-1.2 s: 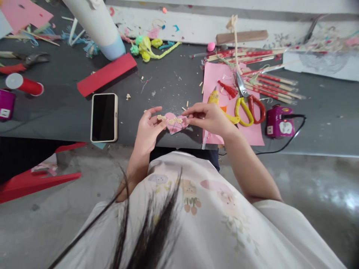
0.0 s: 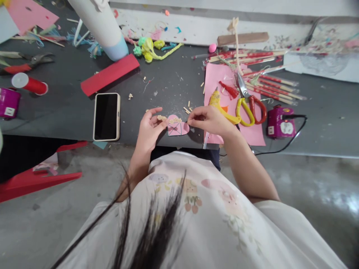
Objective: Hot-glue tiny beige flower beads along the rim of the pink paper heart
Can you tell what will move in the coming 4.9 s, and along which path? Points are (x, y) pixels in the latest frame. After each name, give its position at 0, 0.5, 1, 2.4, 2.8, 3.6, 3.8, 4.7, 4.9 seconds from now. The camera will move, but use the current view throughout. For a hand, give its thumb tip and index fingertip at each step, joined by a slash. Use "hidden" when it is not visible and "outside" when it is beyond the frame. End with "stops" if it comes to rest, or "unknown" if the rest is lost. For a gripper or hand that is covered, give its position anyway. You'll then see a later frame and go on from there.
glued strip of beige flower beads: (170, 120) (166, 127) (178, 132) (178, 133) (179, 134) (179, 124) (179, 124) (186, 122) (187, 122)
left hand: (171, 120)/(161, 110) (167, 128)/(161, 115) (177, 134)/(180, 120) (177, 135)/(176, 122) (179, 133)/(175, 122) (182, 124)/(173, 114) (183, 125)/(174, 115) (169, 128)/(170, 127) (169, 128)/(168, 134)
right hand: (191, 123)/(190, 125) (198, 125)/(196, 127) (196, 123)/(192, 127) (197, 100)/(195, 103) (195, 105)/(197, 109) (184, 130)/(183, 123) (184, 128)/(182, 124) (191, 127)/(187, 121) (191, 126)/(188, 121)

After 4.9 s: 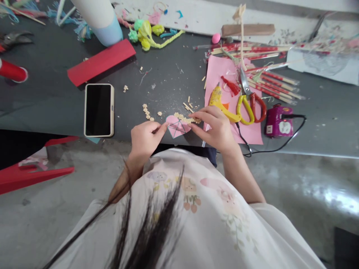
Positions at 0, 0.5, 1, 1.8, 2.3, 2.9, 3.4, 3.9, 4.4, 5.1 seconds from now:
glued strip of beige flower beads: (186, 120) (191, 116) (179, 123) (177, 123) (180, 123) (180, 125) stops
left hand: (167, 125)/(166, 131) (173, 140)/(179, 134) (176, 145)/(180, 138) stops
right hand: (191, 124)/(188, 118) (194, 120)/(193, 115) (187, 125)/(183, 121) (181, 125)/(180, 123) (189, 124)/(187, 119) (189, 126)/(187, 125) (190, 125)/(186, 123) (188, 125)/(186, 121) (186, 125)/(185, 122) (185, 126)/(182, 121)

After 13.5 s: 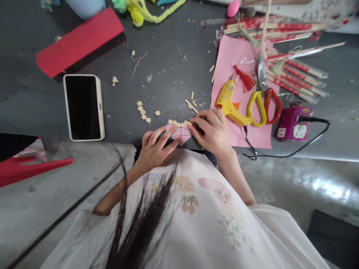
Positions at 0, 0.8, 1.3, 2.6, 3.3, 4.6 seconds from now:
left hand: (175, 146)/(181, 139) (176, 146)/(181, 139) (165, 133)/(166, 124) (183, 145)/(186, 141) (184, 138)/(187, 125) (183, 141)/(189, 129)

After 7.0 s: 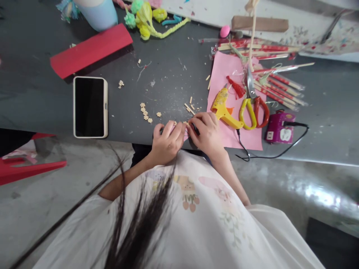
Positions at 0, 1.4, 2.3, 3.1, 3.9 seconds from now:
pink paper heart: (185, 134) (182, 133) (178, 125) hidden hidden
glued strip of beige flower beads: (183, 123) (183, 123) (187, 117) (189, 121) (190, 120)
left hand: (183, 134)/(188, 125) (178, 131)/(182, 117) (186, 119)/(186, 114) (187, 121)/(189, 117) (187, 121)/(191, 117)
right hand: (189, 126)/(188, 124) (189, 126)/(188, 124) (194, 122)/(191, 114) (197, 124)/(193, 119) (196, 125)/(194, 118)

